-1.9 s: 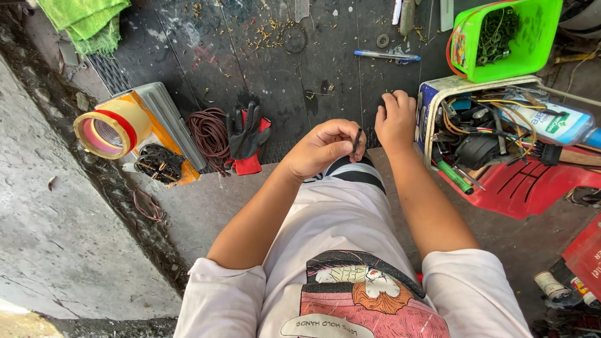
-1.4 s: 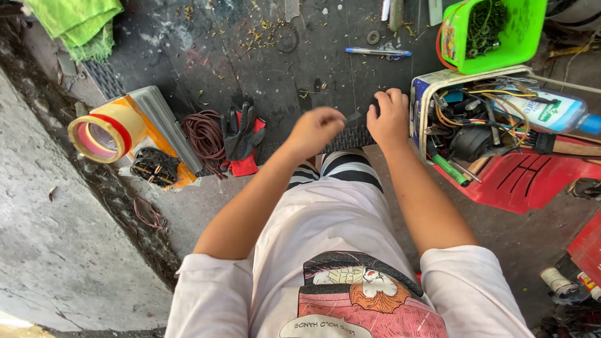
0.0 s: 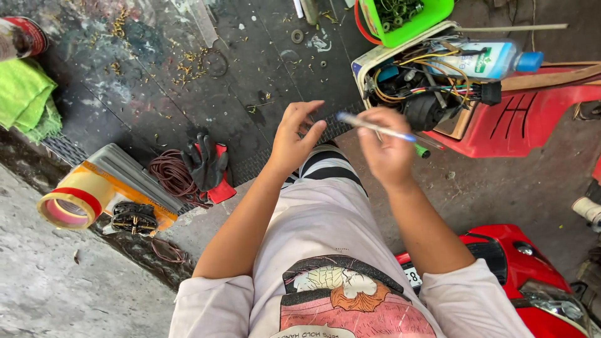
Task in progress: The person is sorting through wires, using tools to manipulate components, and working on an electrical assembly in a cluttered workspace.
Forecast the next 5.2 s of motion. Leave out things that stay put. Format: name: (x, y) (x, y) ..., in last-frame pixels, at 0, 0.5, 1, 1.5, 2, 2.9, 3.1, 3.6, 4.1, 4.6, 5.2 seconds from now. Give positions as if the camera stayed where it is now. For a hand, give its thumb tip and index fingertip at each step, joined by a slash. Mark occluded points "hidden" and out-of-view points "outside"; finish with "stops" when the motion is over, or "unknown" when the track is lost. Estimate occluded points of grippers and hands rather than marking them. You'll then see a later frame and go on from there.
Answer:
blue ballpoint pen: (377, 129) (382, 96) (370, 89) (370, 107) hidden hidden hidden hidden (372, 98) stops
long flathead screwdriver: (310, 10) (310, 10) (310, 10) outside (282, 13) (237, 107) (232, 108) (235, 112) (275, 102) (278, 96) (246, 122)
hinged metal bracket: hidden hidden hidden outside outside (276, 34) (284, 91) (286, 101) (314, 118) (340, 98) (340, 97)
left hand: (324, 124)/(322, 102) (350, 111)/(347, 83) (343, 96)/(349, 85) (324, 29)/(316, 9) (294, 65)/(282, 55) (264, 145)/(249, 135) (261, 144)/(245, 135) (263, 151)/(252, 139) (300, 135)/(305, 129) (298, 135)/(297, 129) (267, 158)/(266, 154)
right hand: (360, 126)/(365, 120) (370, 83)/(372, 80) (367, 87)/(369, 82) (364, 97)/(365, 95) (333, 54)/(342, 44) (294, 73)/(298, 76) (298, 123)/(302, 126) (305, 133)/(310, 136) (326, 146)/(327, 145) (345, 123)/(348, 121) (321, 82)/(319, 82)

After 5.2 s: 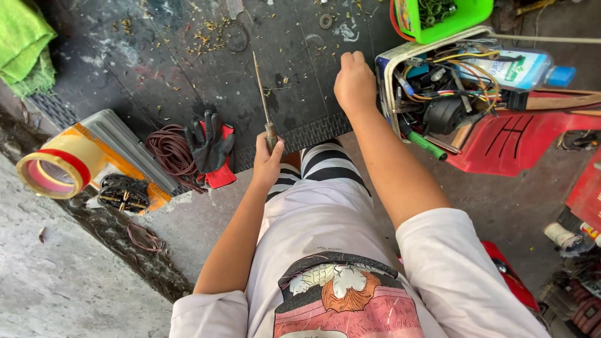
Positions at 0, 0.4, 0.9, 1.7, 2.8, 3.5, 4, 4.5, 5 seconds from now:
long flathead screwdriver: (264, 101) (288, 92) (284, 92) (276, 95) (252, 105) (289, 92) (310, 104) (351, 104) (277, 149)
large dark washer: (326, 21) (326, 21) (326, 21) (365, 110) hidden hidden hidden hidden hidden
white pen: outside outside outside outside outside (394, 114) (414, 73) stops
left hand: (281, 142)/(278, 139) (293, 132)/(289, 127) (287, 134)/(282, 128) (276, 136)/(271, 130) (264, 144)/(259, 139) (283, 134)/(279, 127) (296, 145)/(289, 135) (313, 144)/(312, 118) (291, 168)/(296, 157)
right hand: (345, 71)/(344, 70) (375, 125)/(372, 122) (328, 68)/(327, 66) (362, 113)/(367, 101) outside (399, 126)/(402, 122) (419, 77)/(425, 70) (406, 67)/(432, 30) (368, 43)/(368, 40)

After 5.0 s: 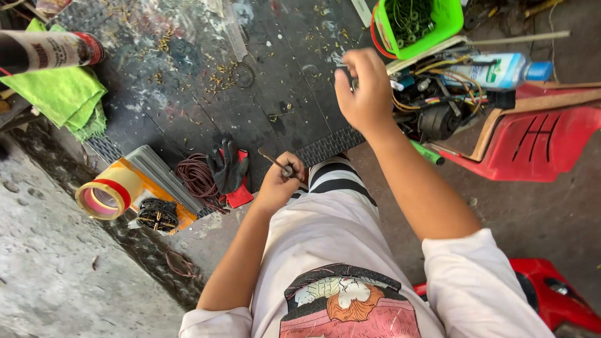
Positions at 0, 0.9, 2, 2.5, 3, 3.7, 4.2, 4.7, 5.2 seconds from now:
long flathead screwdriver: (280, 166) (238, 147) (250, 136) (247, 158) (249, 131) (269, 122) (277, 127) (256, 149) (282, 139)
black and silver utility knife: (362, 11) (269, 135) (265, 144) (264, 169) (267, 145) (285, 134) (287, 135) (268, 154) (299, 158)
small round metal part: hidden outside outside outside (310, 77) (315, 131) (345, 150) (415, 119) hidden
thin dark wire rod: hidden hidden outside outside (308, 66) (325, 104) (329, 111) (324, 117) (407, 145)
left hand: (294, 182)/(296, 172) (262, 155)/(252, 131) (271, 152)/(275, 142) (277, 170)/(272, 175) (278, 151)/(279, 148) (304, 141)/(299, 134) (300, 140)/(301, 143) (283, 159)/(284, 158) (311, 167)/(315, 158)
right hand: (344, 68)/(344, 66) (263, 117)/(257, 103) (285, 34)/(295, 41) outside (318, 76)/(320, 74) (321, 129)/(322, 126) (351, 149)/(356, 141) (395, 112)/(401, 116) (450, 139)/(439, 138)

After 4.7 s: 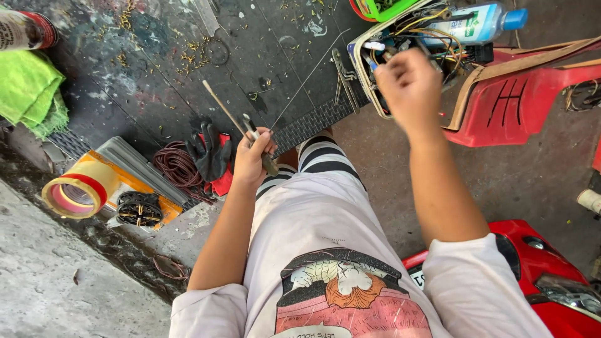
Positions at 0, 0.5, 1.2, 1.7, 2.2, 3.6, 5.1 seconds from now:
long flathead screwdriver: (238, 125) (264, 109) (266, 115) (250, 117) (215, 131) (211, 110) (262, 102)
black and silver utility knife: (251, 129) (284, 128) (285, 130) (268, 129) (237, 141) (236, 126) (277, 123)
thin dark wire rod: (306, 80) (396, 89) (383, 67) (369, 50) hidden hidden hidden
thin white metal stick: hidden hidden hidden hidden hidden (266, 43) (295, 83)
left hand: (267, 133)/(267, 133) (297, 135)/(300, 128) (296, 136)/(298, 132) (279, 132)/(281, 130) (248, 142)/(251, 138) (253, 126)/(251, 120) (290, 126)/(287, 120)
right hand: (378, 69)/(384, 72) (437, 81)/(426, 82) (374, 57)/(369, 57) (370, 49)/(370, 44) (237, 41)/(241, 49) (264, 84)/(259, 59) (377, 58)/(376, 64)

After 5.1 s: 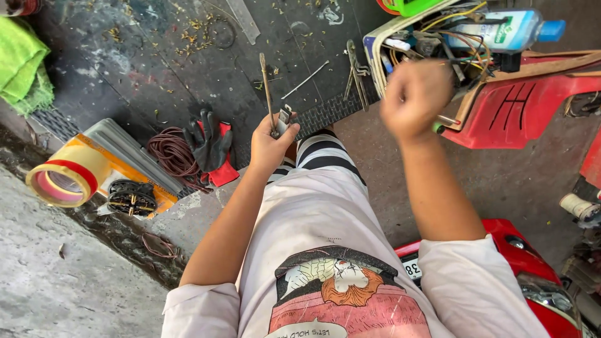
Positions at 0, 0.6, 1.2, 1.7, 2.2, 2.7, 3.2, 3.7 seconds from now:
long flathead screwdriver: (269, 97) (240, 111) (241, 101) (244, 111) (236, 108) (216, 144) (218, 125) (236, 97)
black and silver utility knife: (283, 120) (257, 131) (260, 122) (261, 128) (254, 126) (235, 155) (238, 139) (258, 120)
thin white metal stick: (305, 80) (293, 91) (405, 110) (397, 52) hidden hidden hidden hidden
steel ruler: (244, 21) (244, 21) (244, 21) (244, 21) (244, 21) outside (225, 21) (274, 62)
left hand: (296, 125)/(294, 118) (271, 133)/(271, 128) (275, 126)/(272, 119) (273, 130)/(271, 123) (268, 128)/(264, 122) (246, 153)/(246, 147) (251, 139)/(250, 133) (273, 125)/(273, 120)
right hand: (400, 68)/(397, 72) (319, 81)/(316, 91) (414, 119)/(411, 117) (397, 61)/(397, 56) (312, 79)/(314, 81) (246, 20)/(256, 9) (260, 56)/(268, 60) (319, 129)/(316, 119)

